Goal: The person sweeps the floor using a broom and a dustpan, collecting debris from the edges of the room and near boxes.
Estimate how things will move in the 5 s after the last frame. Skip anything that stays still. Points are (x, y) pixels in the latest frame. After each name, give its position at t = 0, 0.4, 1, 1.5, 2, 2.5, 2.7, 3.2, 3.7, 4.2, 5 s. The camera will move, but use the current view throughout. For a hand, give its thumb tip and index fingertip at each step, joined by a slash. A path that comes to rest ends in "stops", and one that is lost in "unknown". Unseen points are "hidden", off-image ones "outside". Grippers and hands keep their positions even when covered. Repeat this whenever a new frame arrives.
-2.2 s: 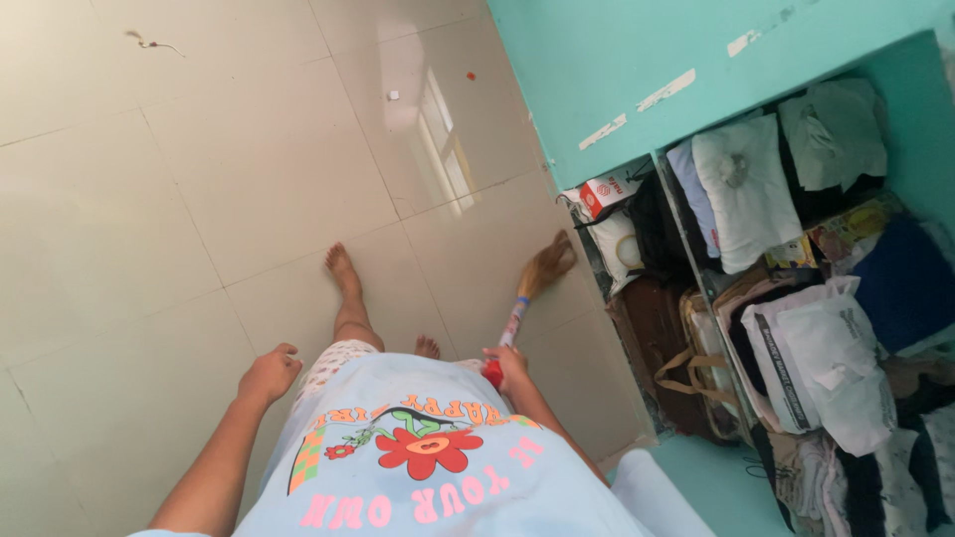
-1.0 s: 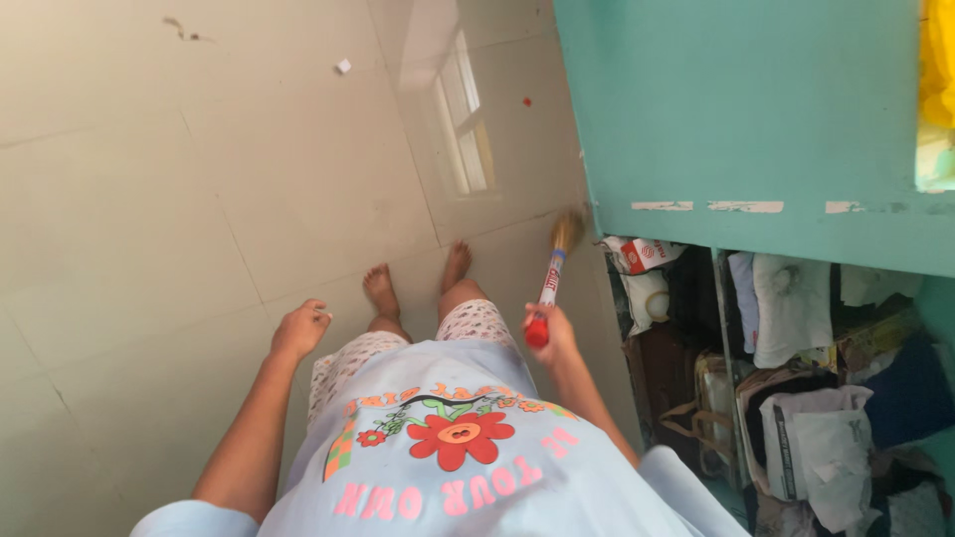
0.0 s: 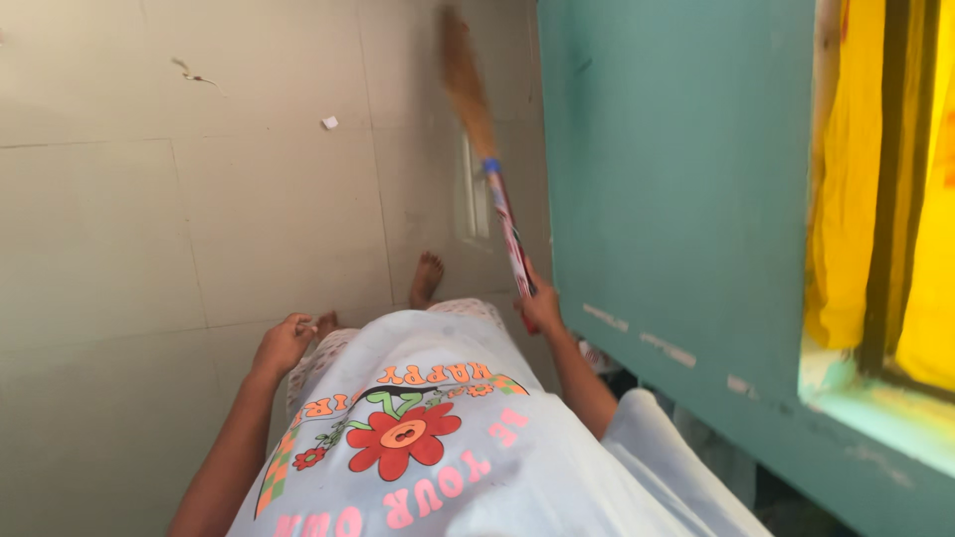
grass broom with red-capped handle: (491, 167) (485, 162) (538, 116) outside outside outside outside outside outside (323, 2) outside
left hand: (313, 330)/(306, 319) (318, 333)/(310, 324) (346, 215)/(340, 206) (361, 89)/(354, 87) (395, 111)/(383, 114) (458, 181)/(445, 189) (467, 190)/(455, 200) (424, 126)/(412, 135) (437, 194)/(426, 203) (389, 167)/(381, 174) (320, 145)/(318, 157)
right hand: (515, 300)/(525, 255) (485, 238)/(492, 213) (526, 188)/(542, 170) (549, 100)/(566, 76) (557, 9)/outside outside outside (453, 2)/outside outside (401, 39)/(391, 30) outside

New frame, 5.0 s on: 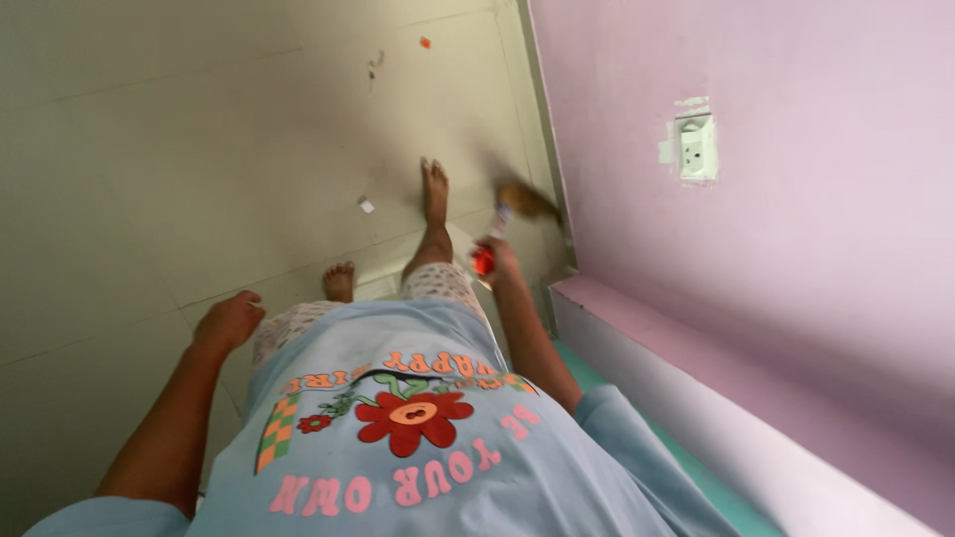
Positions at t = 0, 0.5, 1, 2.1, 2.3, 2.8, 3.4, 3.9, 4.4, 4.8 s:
grass broom with red-capped handle: (503, 216) (510, 9) (457, 36) (485, 312) (474, 189) outside (477, 281) (504, 56) outside (457, 294)
small white paper scrap: (366, 204) (366, 204) (366, 204) (366, 204) (366, 204) outside outside stops
thin brown stringy scrap: (375, 66) (375, 66) (375, 66) (375, 66) (375, 66) (375, 66) (375, 66) (375, 66) outside outside
left hand: (265, 310)/(257, 300) (400, 196)/(389, 188) (393, 412)/(381, 415) (518, 349)/(505, 349) (538, 308)/(524, 307) (585, 326)/(574, 330) (563, 306)/(551, 309) (595, 319)/(584, 325) (598, 304)/(594, 303) (551, 320)/(566, 324)
right hand: (483, 237)/(483, 236) (489, 64)/(492, 66) (474, 78)/(478, 73) (530, 242)/(500, 248) (552, 155)/(522, 143) outside (543, 200)/(514, 207) (597, 37)/(574, 26) (517, 19)/(507, 10) (532, 209)/(503, 208)

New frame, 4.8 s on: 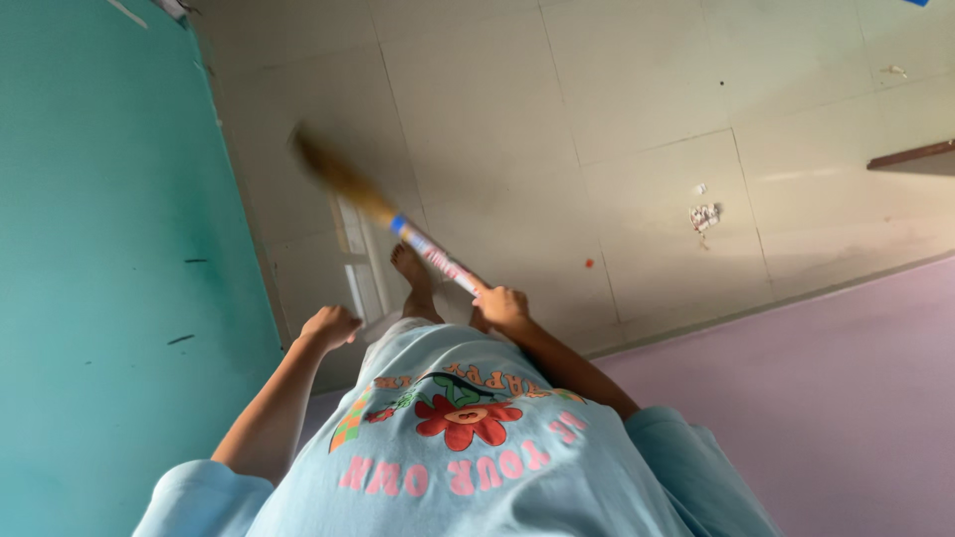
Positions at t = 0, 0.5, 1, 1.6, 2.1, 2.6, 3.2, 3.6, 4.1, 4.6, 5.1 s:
grass broom with red-capped handle: (398, 225) (520, 216) (530, 124) (330, 186) (569, 128) (490, 19) (314, 92) (533, 63) (687, 21) outside outside
left hand: (358, 321)/(350, 339) (336, 318)/(331, 333) (332, 310)/(331, 312) (282, 310)/(277, 308) (285, 243)/(286, 240) (289, 243)/(286, 244) (304, 202)/(304, 202) (315, 167)/(314, 170) (348, 111)/(344, 108) (311, 32)/(311, 36) (269, 45)/(268, 51)
right hand: (474, 302)/(475, 276) (539, 278)/(544, 277) (519, 207)/(527, 199) (393, 228)/(389, 212) (566, 166)/(567, 172) (481, 122)/(498, 107) (370, 112)/(377, 117) (540, 121)/(546, 120) (646, 79)/(649, 84) (437, 4)/outside (406, 7)/(411, 15)

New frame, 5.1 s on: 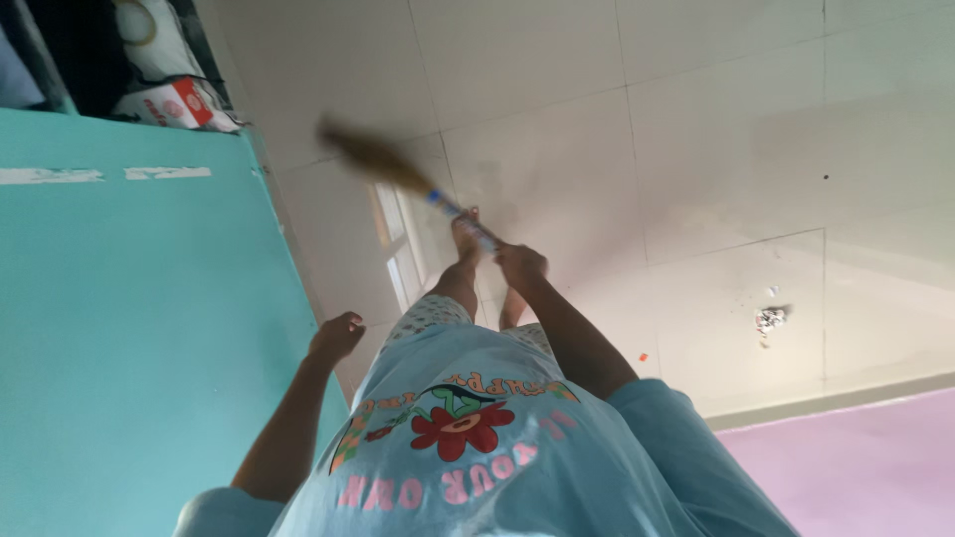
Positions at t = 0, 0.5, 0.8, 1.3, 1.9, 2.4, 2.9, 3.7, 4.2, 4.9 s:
grass broom with red-capped handle: (434, 197) (719, 218) (629, 51) (373, 168) (644, 32) outside outside outside outside outside
left hand: (366, 327)/(362, 319) (402, 255)/(400, 247) (372, 273)/(368, 264) (380, 255)/(376, 249) (380, 163)/(377, 157) (261, 130)/(261, 132) (181, 106)/(185, 108) (157, 57)/(161, 60) (131, 71)/(136, 77) outside
right hand: (499, 261)/(503, 258) (668, 256)/(685, 258) (593, 183)/(608, 174) (451, 185)/(447, 171) (648, 94)/(655, 97) outside (345, 30)/(355, 16) outside outside outside

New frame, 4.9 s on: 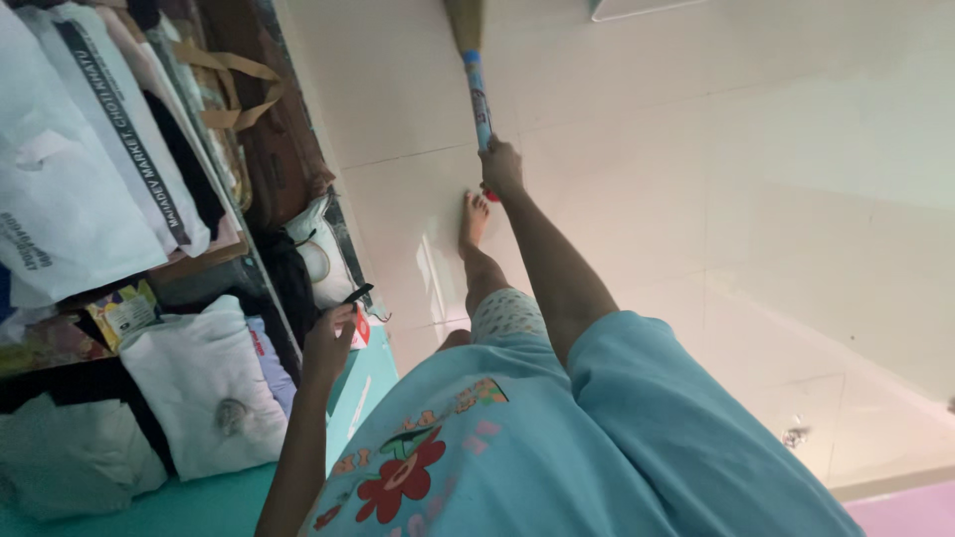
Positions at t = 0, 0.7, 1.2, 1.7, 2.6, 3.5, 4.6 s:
grass broom with red-capped handle: (472, 60) (611, 258) (444, 339) (726, 329) (680, 316) outside outside
left hand: (351, 322)/(349, 310) (386, 363)/(381, 350) (383, 444)/(375, 430) (493, 403)/(485, 387) (630, 376)/(619, 361) (765, 218)/(748, 206) outside
right hand: (481, 153)/(483, 147) (576, 348)/(591, 330) (491, 381)/(491, 363) (696, 389)/(699, 383) (700, 359)/(691, 345) outside outside

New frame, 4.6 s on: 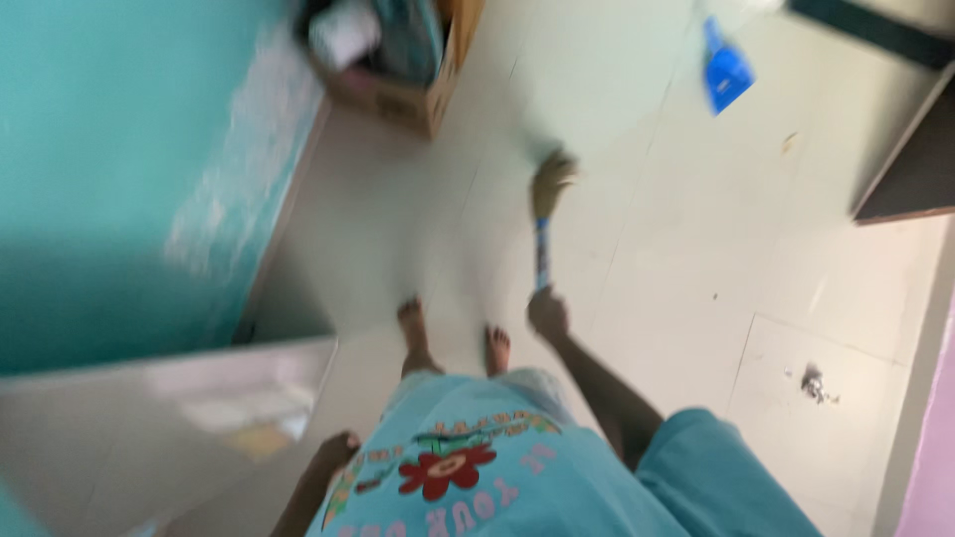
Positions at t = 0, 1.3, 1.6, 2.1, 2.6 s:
grass broom with red-capped handle: (542, 225) (402, 234) (549, 186) (633, 90) (554, 98)
left hand: (370, 438)/(362, 438) (343, 255)/(345, 249) (379, 235)/(379, 231) (480, 144)/(475, 143) (448, 118)/(442, 118)
right hand: (533, 290)/(553, 274) (459, 267)/(459, 261) (586, 257)/(587, 250) (595, 179)/(603, 185) (573, 154)/(571, 157)

